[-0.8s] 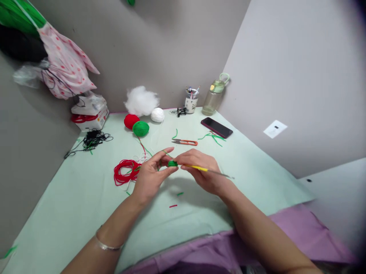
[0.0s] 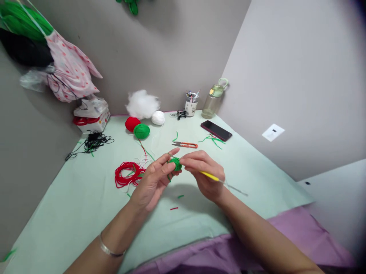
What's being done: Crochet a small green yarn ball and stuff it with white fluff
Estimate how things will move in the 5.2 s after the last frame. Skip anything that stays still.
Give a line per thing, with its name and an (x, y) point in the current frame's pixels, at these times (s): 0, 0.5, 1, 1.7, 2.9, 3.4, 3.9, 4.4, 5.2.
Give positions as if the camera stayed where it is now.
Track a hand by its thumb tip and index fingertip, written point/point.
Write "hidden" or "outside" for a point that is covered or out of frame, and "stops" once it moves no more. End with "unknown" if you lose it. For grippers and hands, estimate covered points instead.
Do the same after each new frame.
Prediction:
yellow-handled crochet hook: (208, 175) (207, 152) (203, 152) (209, 145) (206, 149) (210, 147) (211, 150) (210, 149) (208, 157)
left hand: (176, 162)/(179, 149) (174, 170)/(177, 151) (176, 167)/(177, 149) (175, 166)/(177, 151) (180, 170)/(180, 153) (178, 167)/(179, 155) (175, 165)/(177, 157) (175, 165)/(178, 159) (177, 168)/(178, 157)
right hand: (187, 167)/(179, 164) (194, 154)/(188, 159) (189, 155)/(183, 158) (197, 148)/(191, 153) (194, 150)/(187, 153) (199, 147)/(193, 152) (198, 150)/(191, 155) (197, 150)/(190, 155) (192, 156)/(185, 158)

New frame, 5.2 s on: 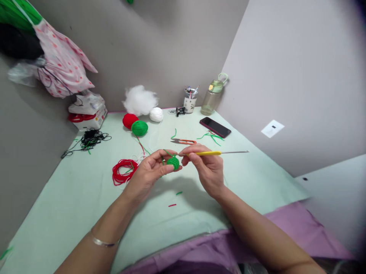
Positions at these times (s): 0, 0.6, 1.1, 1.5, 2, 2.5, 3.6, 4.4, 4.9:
yellow-handled crochet hook: (207, 154) (202, 170) (211, 159) (204, 146) (203, 150) (200, 147) (193, 161) (185, 167) (190, 181)
small green crocheted ball: (173, 163) (175, 162) (176, 164) (174, 167) (172, 169) (171, 168) (172, 171) (172, 173) (168, 166)
left hand: (175, 165)/(176, 154) (179, 165)/(175, 144) (180, 170)/(176, 147) (177, 172)/(179, 157) (173, 172)/(178, 160) (172, 171)/(172, 168) (171, 173)/(177, 169) (176, 178)/(179, 161) (177, 168)/(170, 149)
right hand: (190, 153)/(183, 155) (185, 161)/(177, 159) (194, 158)/(184, 158) (194, 148)/(186, 156) (189, 156)/(181, 162) (188, 152)/(182, 159) (179, 168)/(175, 173) (179, 170)/(175, 175) (175, 171)/(169, 175)

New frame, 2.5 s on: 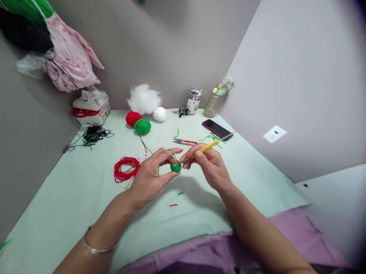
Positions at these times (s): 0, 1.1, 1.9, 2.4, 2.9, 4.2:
yellow-handled crochet hook: (206, 148) (198, 162) (190, 167) (194, 181) (201, 193) (209, 190)
left hand: (175, 171)/(176, 168) (175, 173)/(180, 169) (179, 178)/(182, 161) (181, 168)/(174, 149) (180, 166)/(170, 143) (183, 161)/(184, 149)
right hand: (194, 152)/(187, 159) (184, 168)/(180, 173) (183, 170)/(179, 175) (179, 170)/(173, 174) (184, 174)/(177, 174) (189, 173)/(179, 169)

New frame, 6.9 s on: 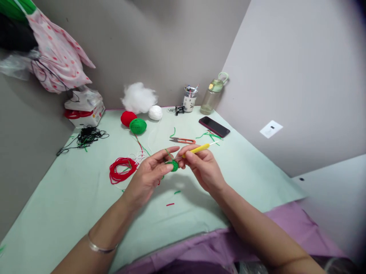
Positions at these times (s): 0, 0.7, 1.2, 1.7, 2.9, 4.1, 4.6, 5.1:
yellow-handled crochet hook: (197, 150) (193, 148) (194, 151) (188, 149) (182, 152) (183, 151) (188, 148) (192, 162)
small green crocheted ball: (173, 165) (178, 165) (176, 164) (179, 167) (175, 174) (177, 171) (177, 166) (172, 166)
left hand: (174, 164)/(178, 149) (180, 164)/(176, 146) (177, 161)/(166, 142) (183, 169)/(175, 146) (181, 169)/(181, 168) (178, 166)/(174, 152) (179, 165)/(166, 138) (173, 157)/(156, 136)
right hand: (187, 151)/(181, 155) (185, 151)/(180, 154) (180, 154)/(175, 156) (180, 155)/(177, 159) (175, 158)/(176, 162) (180, 153)/(178, 155) (185, 149)/(181, 152) (175, 163)/(169, 161)

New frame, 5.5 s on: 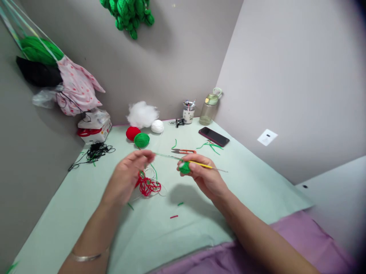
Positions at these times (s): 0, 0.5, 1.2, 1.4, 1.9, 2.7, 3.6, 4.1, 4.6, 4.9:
yellow-handled crochet hook: (200, 164) (195, 170) (195, 174) (198, 172) (194, 178) (201, 174) (206, 169) (203, 155) (207, 158) (206, 159)
small green crocheted ball: (185, 168) (183, 180) (176, 174) (178, 170) (174, 175) (175, 173) (175, 172) (177, 176) (175, 177) (174, 177)
loose coil of red yarn: (147, 185) (139, 185) (124, 185) stops
right hand: (188, 165)/(184, 161) (187, 173)/(180, 172) (179, 171)/(176, 168) (180, 168)/(179, 165) (175, 173)/(175, 172) (182, 171)/(178, 167) (190, 166)/(184, 166) (197, 157)/(191, 165) (195, 163)/(187, 169) (194, 164)/(185, 170)

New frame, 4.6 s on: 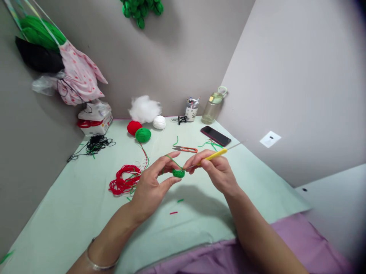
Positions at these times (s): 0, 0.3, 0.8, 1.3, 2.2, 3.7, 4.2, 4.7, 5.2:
yellow-handled crochet hook: (214, 156) (212, 157) (209, 178) (212, 196) (210, 181) (211, 159) (194, 192) (216, 158) (208, 176)
left hand: (180, 176)/(180, 155) (178, 176)/(180, 156) (177, 172)/(174, 157) (186, 173)/(183, 154) (185, 174)/(183, 154) (182, 178)/(180, 157) (182, 169)/(177, 153) (179, 171)/(179, 154) (182, 171)/(183, 155)
right hand: (201, 160)/(191, 166) (199, 161)/(189, 166) (188, 174)/(179, 174) (189, 179)/(182, 175) (189, 172)/(181, 167) (198, 163)/(188, 169) (186, 175)/(173, 175) (201, 159)/(193, 162) (189, 170)/(181, 166)

